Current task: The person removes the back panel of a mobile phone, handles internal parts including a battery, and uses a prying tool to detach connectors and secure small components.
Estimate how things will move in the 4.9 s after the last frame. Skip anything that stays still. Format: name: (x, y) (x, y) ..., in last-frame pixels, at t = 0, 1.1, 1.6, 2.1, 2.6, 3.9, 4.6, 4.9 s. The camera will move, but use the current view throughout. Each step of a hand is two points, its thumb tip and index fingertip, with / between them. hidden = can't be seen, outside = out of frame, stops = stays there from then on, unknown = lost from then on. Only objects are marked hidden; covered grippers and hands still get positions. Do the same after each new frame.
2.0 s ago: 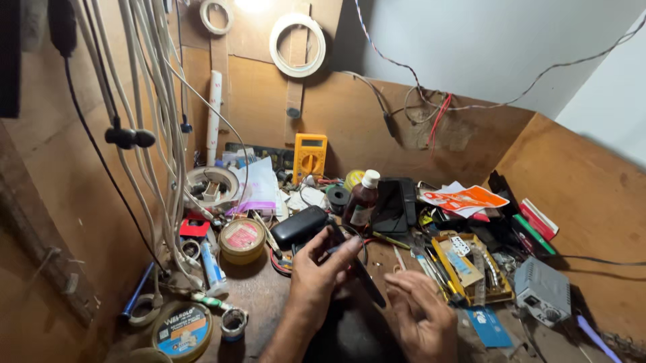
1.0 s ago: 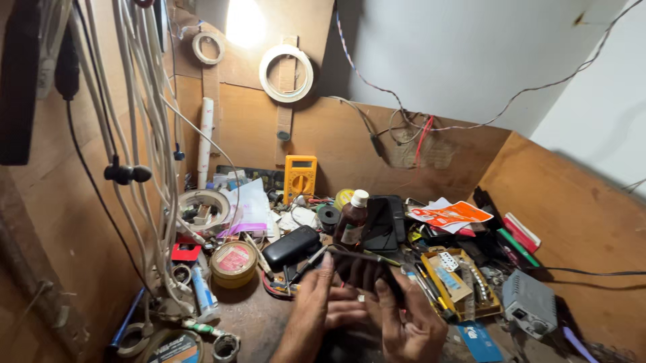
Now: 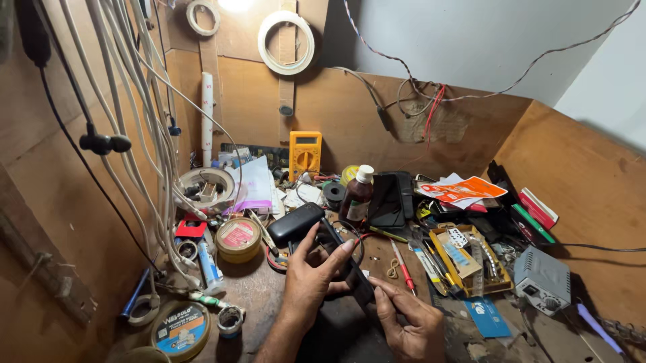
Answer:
black smartphone: (349, 265) (347, 271) (348, 271) (344, 267) (326, 272) (335, 265) stops
left hand: (349, 246)/(329, 223) (349, 251)/(326, 224) (350, 254)/(325, 223) (347, 253)/(323, 218) (287, 238)/(336, 233) (328, 238)/(325, 233) stops
right hand: (379, 292)/(374, 278) (375, 305)/(373, 287) (371, 302)/(371, 288) (367, 300)/(366, 288) (347, 324)/(342, 283) (365, 295)/(361, 282) (362, 298)/(357, 286) (360, 297)/(352, 290)

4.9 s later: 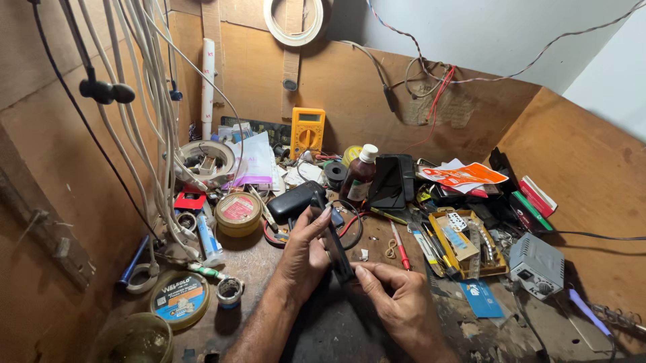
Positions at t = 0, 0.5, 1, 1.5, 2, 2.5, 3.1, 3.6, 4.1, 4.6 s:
left hand: (325, 212)/(325, 212) (330, 213)/(333, 208) (331, 213)/(330, 207) (333, 214)/(321, 199) (334, 215)/(323, 196) (332, 214)/(322, 197) (318, 207)/(320, 196) (315, 205)/(318, 195) (314, 206)/(316, 197) (319, 220)/(314, 202)
right hand: (359, 273)/(352, 266) (355, 276)/(351, 273) (367, 274)/(361, 264) (362, 275)/(361, 259) (362, 277)/(360, 261) (360, 270)/(358, 260) (353, 259)/(353, 256) (350, 258)/(347, 254) (352, 260)/(349, 257) (346, 243)/(350, 214)

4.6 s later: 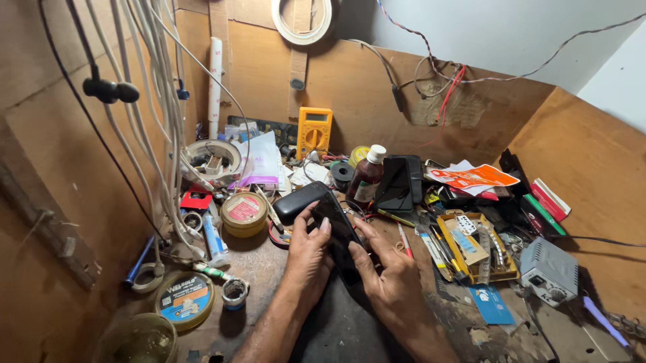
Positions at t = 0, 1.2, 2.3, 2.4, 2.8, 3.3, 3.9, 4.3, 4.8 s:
black smartphone: (340, 236) (344, 245) (342, 243) (346, 243) (346, 244) (326, 233) (333, 236) stops
left hand: (326, 222)/(321, 204) (321, 221)/(323, 198) (318, 215)/(320, 190) (319, 214)/(323, 190) (321, 215)/(327, 191) (297, 214)/(297, 195) (314, 202)/(323, 194) (314, 204)/(313, 193) (321, 206)/(308, 191)
right hand: (353, 247)/(358, 217) (366, 238)/(362, 218) (352, 266)/(355, 228) (348, 280)/(357, 233) (379, 235)/(355, 239) (351, 264)/(346, 238) (350, 273)/(348, 242) (366, 268)/(359, 254) (357, 269)/(353, 254)

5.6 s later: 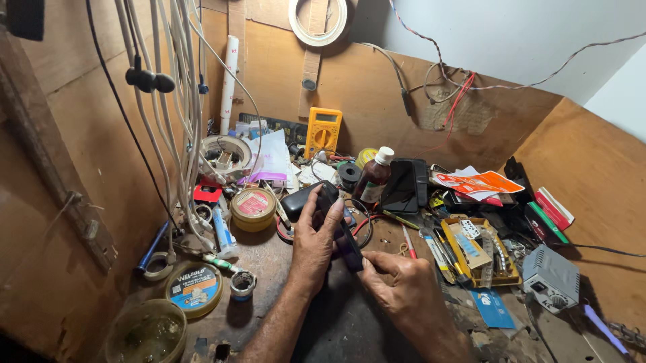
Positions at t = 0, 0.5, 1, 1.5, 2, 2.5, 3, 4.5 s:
black smartphone: (342, 232) (342, 232) (340, 231) (338, 230) (338, 229) (340, 234) (337, 219) (334, 225)
flat metal prying tool: (433, 246) (433, 246) (433, 246) (433, 246) (433, 246) (433, 246) (427, 229) (383, 267)
left hand: (340, 205)/(331, 186) (341, 205)/(332, 188) (340, 206)/(332, 189) (334, 201)/(320, 189) (333, 206)/(316, 190) (336, 209)/(318, 191) (327, 193)/(333, 195) (298, 191)/(345, 195)
right hand: (361, 266)/(361, 256) (359, 266)/(361, 257) (359, 259)/(362, 259) (362, 253)/(361, 247) (363, 256)/(360, 249) (401, 251)/(396, 251) (430, 239)/(436, 245) (362, 265)/(371, 257)

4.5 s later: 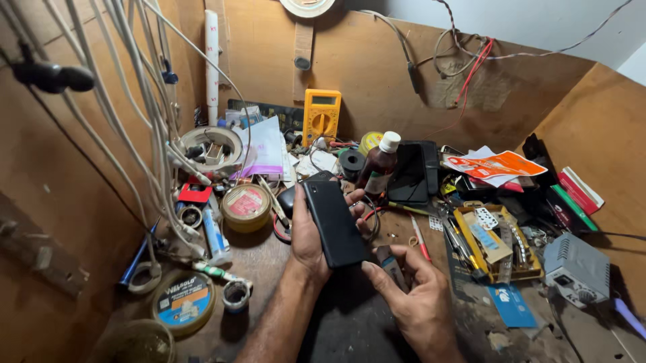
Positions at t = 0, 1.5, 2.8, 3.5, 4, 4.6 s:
black smartphone: (335, 223) (345, 235) (352, 227) (348, 227) stops
flat metal prying tool: (393, 268) (388, 271) (407, 259) (402, 256) (393, 245) (389, 244)
left hand: (294, 186)/(346, 187) (323, 183)/(340, 181) (344, 188)/(341, 193) (345, 191)/(336, 187) (346, 192)/(332, 190) (342, 193)/(329, 189)
right hand: (369, 268)/(379, 257) (362, 263)/(368, 258) (400, 264)/(402, 245) (398, 261)/(400, 241) (393, 262)/(394, 242) (386, 265)/(388, 239)

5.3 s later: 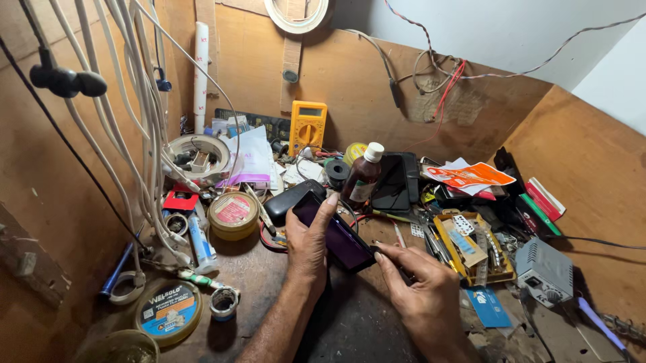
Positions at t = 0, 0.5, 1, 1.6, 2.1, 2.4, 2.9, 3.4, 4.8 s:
black smartphone: (336, 232) (337, 235) (329, 246) (328, 245) (342, 240) (333, 237) (331, 240) (331, 245) (329, 246)
flat metal prying tool: (400, 268) (418, 277) (374, 313) (408, 287) (390, 281) (397, 263) (359, 247) (354, 256) (349, 269)
left hand: (331, 201)/(319, 195) (317, 198)/(321, 190) (292, 192)/(320, 193) (286, 187)/(330, 174) (320, 190)/(332, 201) (309, 189)/(317, 192) (299, 190)/(321, 198) (294, 189)/(320, 209) (288, 193)/(317, 208)
right hand: (379, 258)/(380, 243) (383, 273)/(388, 256) (346, 282)/(357, 271) (378, 264)/(386, 251) (362, 271)/(367, 264) (406, 242)/(368, 255) (357, 252)/(351, 241) (348, 255)/(346, 247) (349, 274)/(344, 263)

